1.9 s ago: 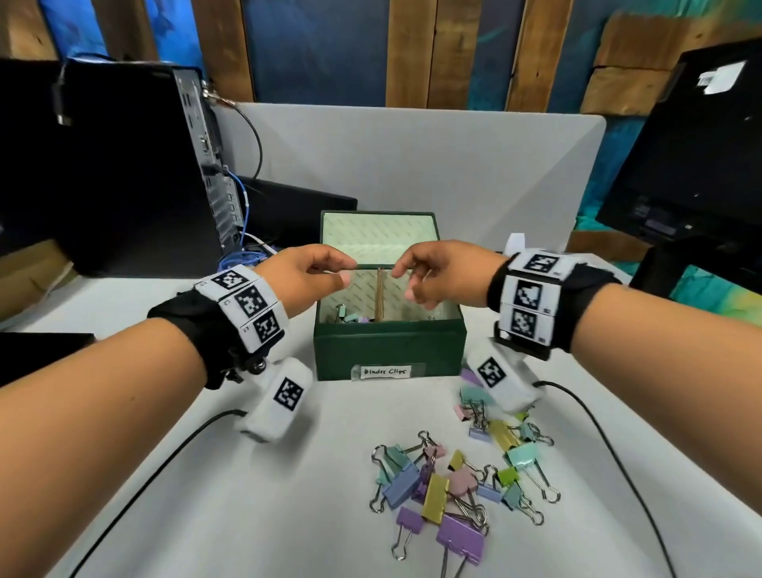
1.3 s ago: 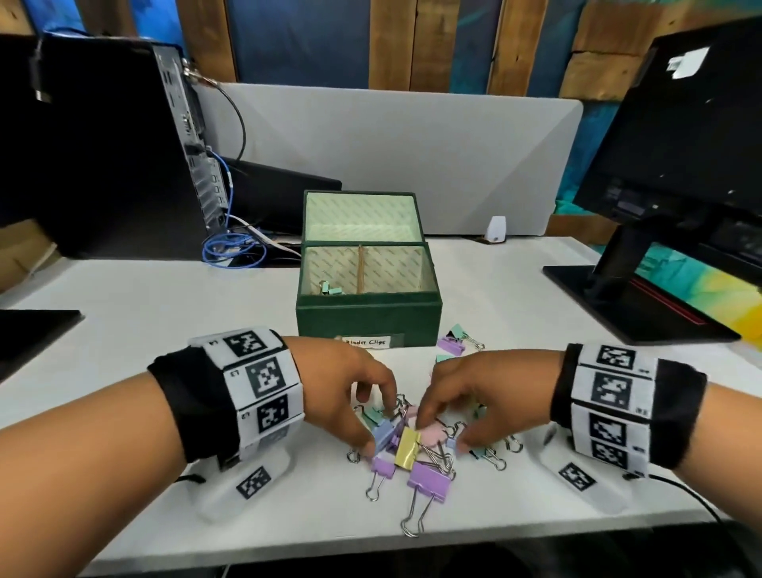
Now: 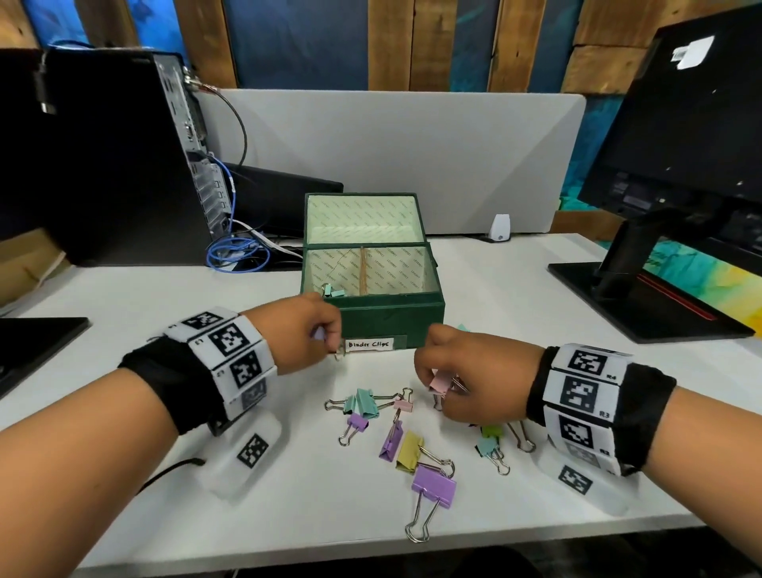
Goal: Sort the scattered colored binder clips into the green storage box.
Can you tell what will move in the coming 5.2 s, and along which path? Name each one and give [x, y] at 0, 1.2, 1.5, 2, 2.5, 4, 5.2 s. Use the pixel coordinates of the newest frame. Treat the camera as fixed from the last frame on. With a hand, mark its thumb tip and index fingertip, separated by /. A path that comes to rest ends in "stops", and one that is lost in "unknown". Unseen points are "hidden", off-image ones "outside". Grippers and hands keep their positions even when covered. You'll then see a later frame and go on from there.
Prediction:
medium lilac binder clip: [455, 344] [455, 344] [455, 344] [455, 344] [455, 344] [455, 344] [490, 348]
medium teal binder clip: [367, 403] [367, 403] [369, 402] [361, 386] [356, 370] hidden hidden
medium teal binder clip: [452, 362] [452, 362] [464, 364] [482, 368] [474, 324] hidden hidden
left hand: [324, 338]/[335, 346] [359, 323]/[387, 295] [370, 425]/[393, 392] [367, 406]/[386, 388] [364, 391]/[383, 372] [394, 404]/[416, 383] [350, 279]/[349, 248]
right hand: [437, 397]/[428, 388] [495, 368]/[460, 362] [492, 372]/[428, 367] [484, 381]/[459, 364] [484, 337]/[486, 329] [453, 294]/[442, 286] [492, 363]/[496, 343]

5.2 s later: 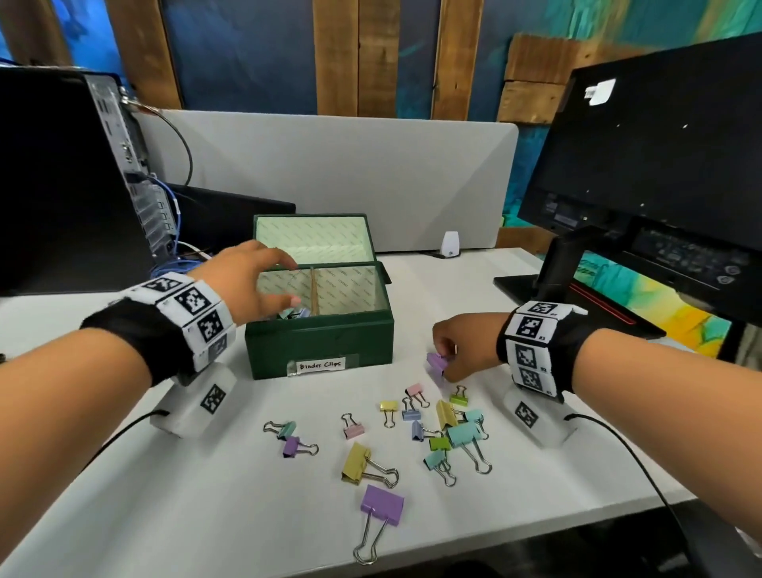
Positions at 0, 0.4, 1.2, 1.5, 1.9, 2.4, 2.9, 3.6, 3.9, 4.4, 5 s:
large purple binder clip: [382, 504] [382, 505] [335, 460] [313, 459] [297, 368] [288, 312] [288, 312] [288, 312] [288, 312] [288, 312] hidden
large yellow binder clip: [356, 462] [356, 462] [356, 462] [356, 462] [356, 462] [356, 462] [365, 450] [350, 426] [317, 384] [263, 280] hidden
large teal binder clip: [463, 434] [463, 434] [463, 434] [463, 434] [463, 434] [448, 424] [438, 419] [438, 403] [441, 400] [441, 399] [439, 383]
medium lilac binder clip: [437, 362] [442, 357] [304, 242] [286, 312] hidden hidden hidden hidden hidden hidden hidden
medium yellow binder clip: [445, 414] [445, 414] [445, 414] [445, 414] [445, 414] hidden hidden [416, 390] [427, 385] [432, 387] hidden
left hand: [299, 301]/[298, 270] [370, 541]/[421, 487] [328, 478]/[388, 441] [317, 471]/[329, 465] [303, 387]/[317, 363] [291, 294]/[286, 274] [377, 468]/[407, 435] [359, 441]/[377, 416] [328, 401]/[344, 377] [278, 295]/[282, 272] [273, 341]/[279, 319]
right hand: [441, 376]/[443, 356] [447, 368]/[450, 351] [301, 263]/[311, 239] [332, 288]/[321, 278] [474, 431]/[447, 420] [458, 428]/[426, 423] [441, 429]/[426, 415] [446, 415]/[435, 396] [447, 411]/[409, 383] [447, 411]/[417, 391] [447, 392]/[429, 383]

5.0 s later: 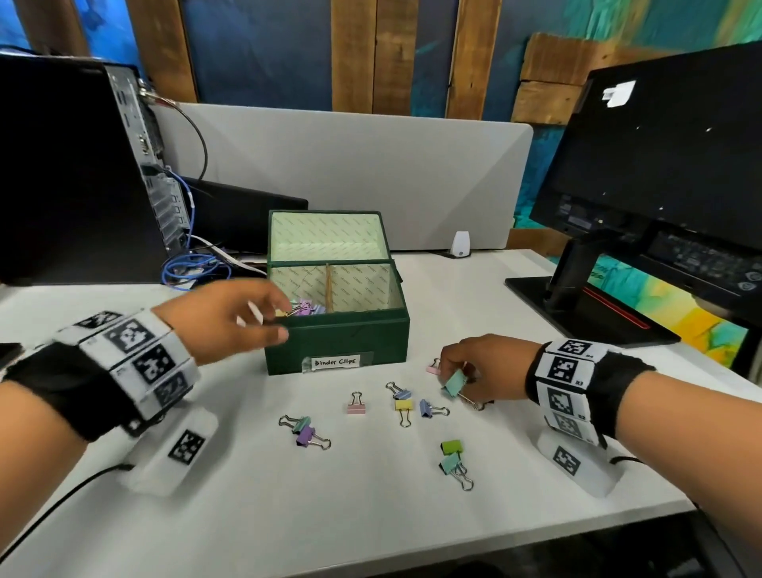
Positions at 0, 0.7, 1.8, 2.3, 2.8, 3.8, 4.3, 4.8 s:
large teal binder clip: [456, 383] [322, 256] hidden hidden hidden hidden hidden hidden
small teal binder clip: [301, 424] [301, 424] [318, 424] [374, 422] [374, 428] hidden hidden hidden
small lime green binder clip: [451, 447] [451, 447] [451, 447] [453, 446] [430, 414] hidden hidden hidden
small lime green binder clip: [477, 399] [477, 399] [498, 392] [466, 423] hidden hidden [440, 407] [440, 407]
small teal binder clip: [485, 407] [485, 407] [485, 407] [447, 423] hidden hidden [421, 399] [421, 399]
left hand: [292, 336]/[298, 314] [305, 457]/[328, 416] [321, 430]/[316, 413] [365, 475]/[378, 395] [367, 425]/[385, 411] [370, 267]/[365, 258] [342, 370]/[349, 360] [380, 439]/[389, 385]
right hand: [463, 391]/[444, 382] [327, 274]/[322, 263] [511, 395]/[485, 372] [451, 485]/[411, 406] [427, 428]/[407, 419] [430, 424]/[423, 419] [415, 334]/[408, 336] [425, 286]/[412, 294]

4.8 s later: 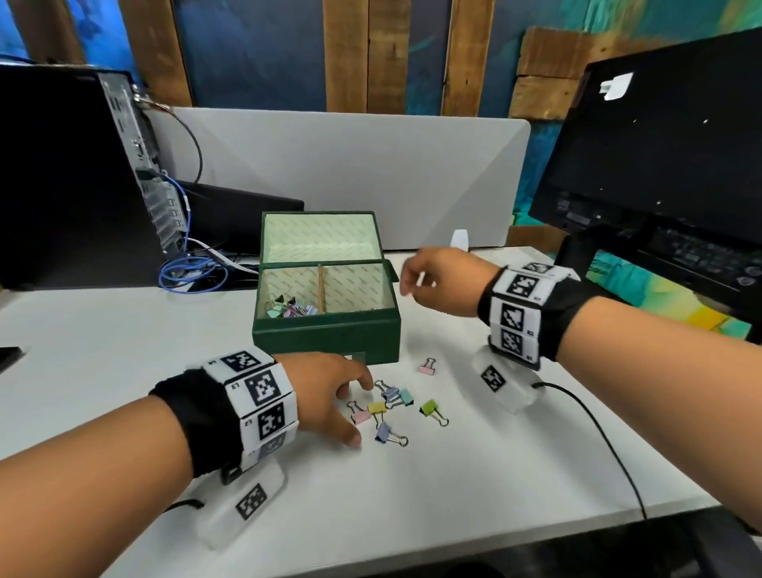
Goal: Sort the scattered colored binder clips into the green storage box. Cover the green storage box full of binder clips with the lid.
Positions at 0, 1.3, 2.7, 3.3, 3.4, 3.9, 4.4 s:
green storage box with hinged lid: [325, 312] [325, 312] [325, 312] [325, 312] [325, 312] [316, 314] [323, 338]
small blue binder clip: [383, 433] [383, 433] [401, 414] [421, 385] [405, 335] hidden hidden
small pink binder clip: [426, 369] [439, 396] hidden hidden hidden hidden hidden
left hand: [369, 440]/[379, 386] [371, 418]/[384, 407] [362, 303]/[372, 280] [277, 297]/[266, 262] [270, 295]/[246, 274] [268, 322]/[266, 285] [271, 348]/[269, 302]
right hand: [415, 286]/[402, 294] [444, 414]/[432, 403] [420, 438]/[379, 417] [428, 397]/[417, 389] [412, 349]/[400, 341] [360, 254]/[355, 239] [362, 246]/[392, 230]

